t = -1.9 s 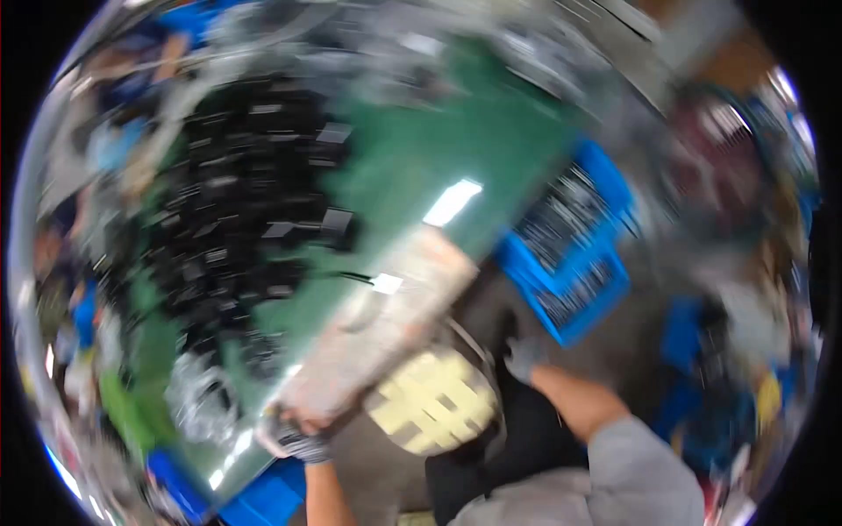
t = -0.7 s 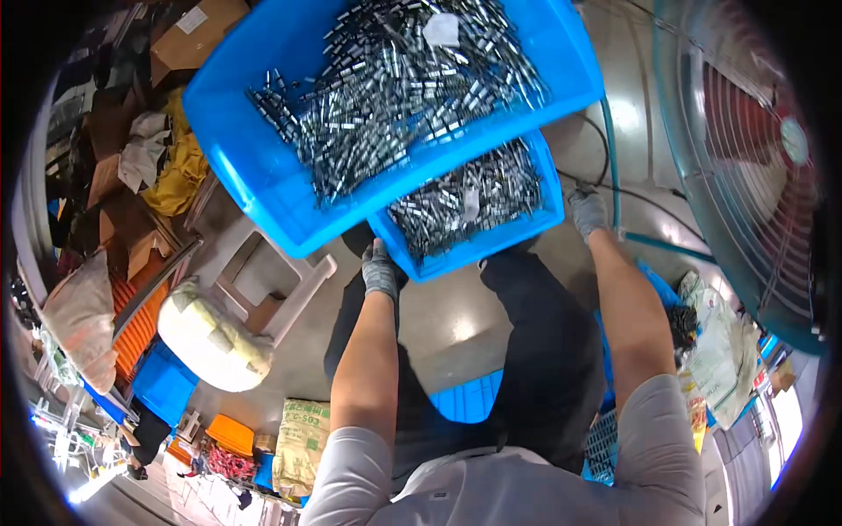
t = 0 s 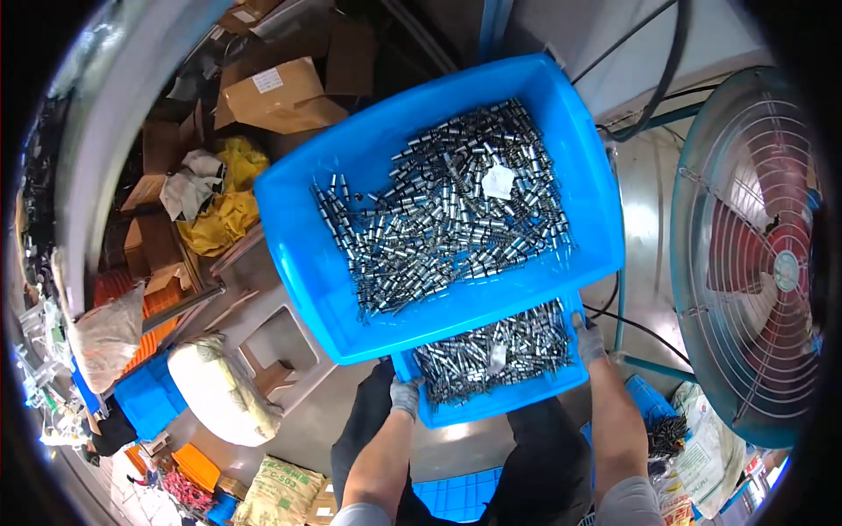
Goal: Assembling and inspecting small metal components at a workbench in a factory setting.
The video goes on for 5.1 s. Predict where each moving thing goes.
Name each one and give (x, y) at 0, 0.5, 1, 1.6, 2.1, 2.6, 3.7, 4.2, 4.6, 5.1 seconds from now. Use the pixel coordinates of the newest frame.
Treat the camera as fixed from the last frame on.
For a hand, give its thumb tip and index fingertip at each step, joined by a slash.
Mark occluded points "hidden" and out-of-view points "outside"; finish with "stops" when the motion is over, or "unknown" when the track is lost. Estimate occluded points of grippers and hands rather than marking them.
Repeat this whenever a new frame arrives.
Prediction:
blue bin full of metal pistons: (491, 352) (511, 472) (437, 426) (466, 435) (324, 517) stops
black brake cylinder housing: hidden hidden hidden hidden hidden hidden hidden (33, 319) (33, 302) (35, 339)
left hand: (424, 377)/(412, 366) (388, 489)/(374, 467) (288, 415)/(277, 378) (312, 394)/(297, 349) (306, 434)/(299, 415) (211, 406)/(214, 396) (161, 338)/(159, 317) (100, 407)/(102, 393) (86, 358)/(85, 354) (89, 356)/(86, 352)
right hand: (575, 317)/(581, 321) (660, 455)/(664, 442) (710, 352)/(722, 337) (701, 351)/(706, 333) outside/(480, 523) (231, 418)/(222, 400) (149, 366)/(161, 345) unknown

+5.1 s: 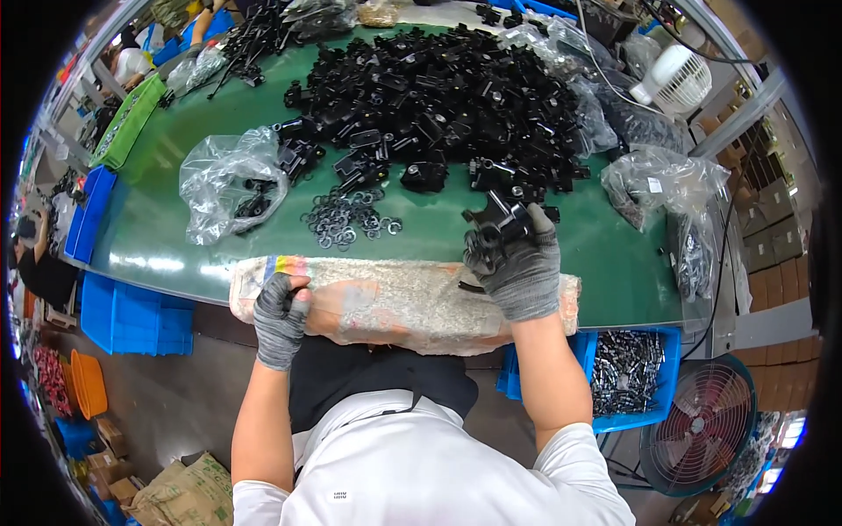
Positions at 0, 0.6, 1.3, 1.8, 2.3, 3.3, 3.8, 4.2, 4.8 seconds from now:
black brake cylinder housing: (500, 227) (481, 266) (310, 249) (292, 242) (281, 256) (303, 282) (323, 278) stops
left hand: (309, 291)/(304, 283) (389, 301)/(391, 249) (267, 251)/(303, 235) (254, 247)/(280, 232) (246, 266)/(267, 246) (280, 273)/(297, 258) (313, 285)/(317, 257) (316, 291)/(316, 262) (318, 293)/(321, 262)
right hand: (537, 203)/(496, 196) (490, 254)/(458, 243) (407, 268)/(397, 256) (424, 263)/(423, 249) (409, 267)/(414, 250) (347, 324)/(344, 300) (607, 387)/(618, 382) (592, 355)/(600, 349) (620, 376)/(619, 377)

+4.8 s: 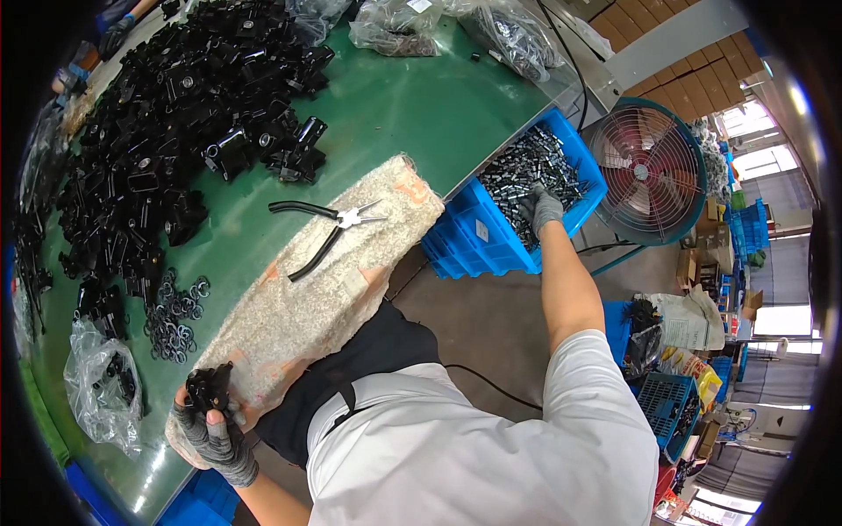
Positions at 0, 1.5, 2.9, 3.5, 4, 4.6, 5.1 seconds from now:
black brake cylinder housing: (209, 389) (189, 361) (193, 408) (207, 401) (193, 406) stops
small metal piston: hidden (238, 310) (194, 407) (196, 410) (198, 413) (194, 413) (192, 417)
black-handled pliers: (338, 222) (338, 222) (316, 222) (300, 180) (200, 309) (195, 293) (231, 259)
left hand: (211, 414)/(195, 376) (201, 364)/(177, 352) (186, 413)/(182, 389) (197, 401)/(204, 386) (185, 421)/(191, 394) (181, 431)/(189, 391) (179, 437)/(184, 392)
right hand: (532, 187)/(532, 188) (263, 316)/(242, 294) (294, 268)/(253, 204) (259, 248)/(227, 192) (148, 315)/(130, 257) (142, 273)/(130, 248) (179, 257)/(164, 191)

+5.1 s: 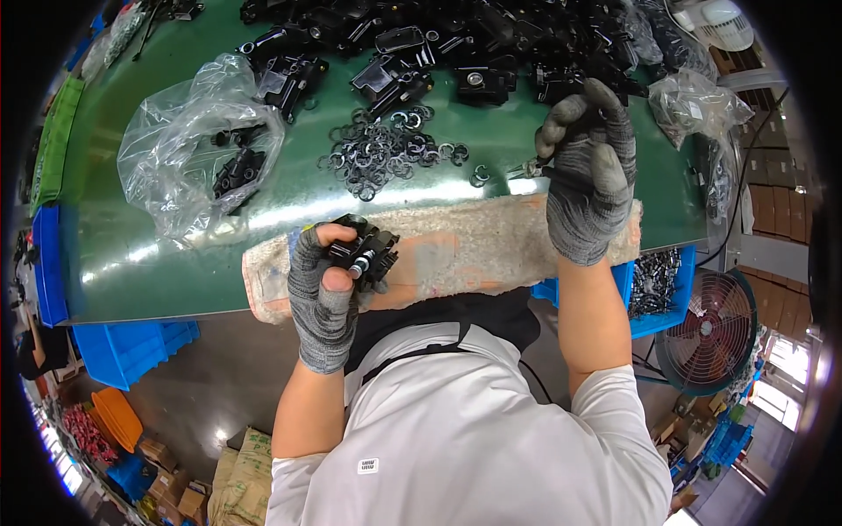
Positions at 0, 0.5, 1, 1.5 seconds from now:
black brake cylinder housing: (364, 251) (366, 249) (365, 251) (382, 257)
small metal piston: (359, 266) (360, 264) (362, 262) (389, 256)
black-handled pliers: (542, 168) (525, 164) (518, 170) (535, 161)
small metal circlip: (480, 174) (480, 174) (479, 176) (499, 171)
left hand: (343, 281)/(347, 228) (342, 277)/(348, 231) (343, 278)/(346, 228) (376, 264)/(377, 226)
right hand: (602, 151)/(588, 82) (588, 155)/(577, 84) (569, 183)/(567, 92) (577, 137)/(562, 76)

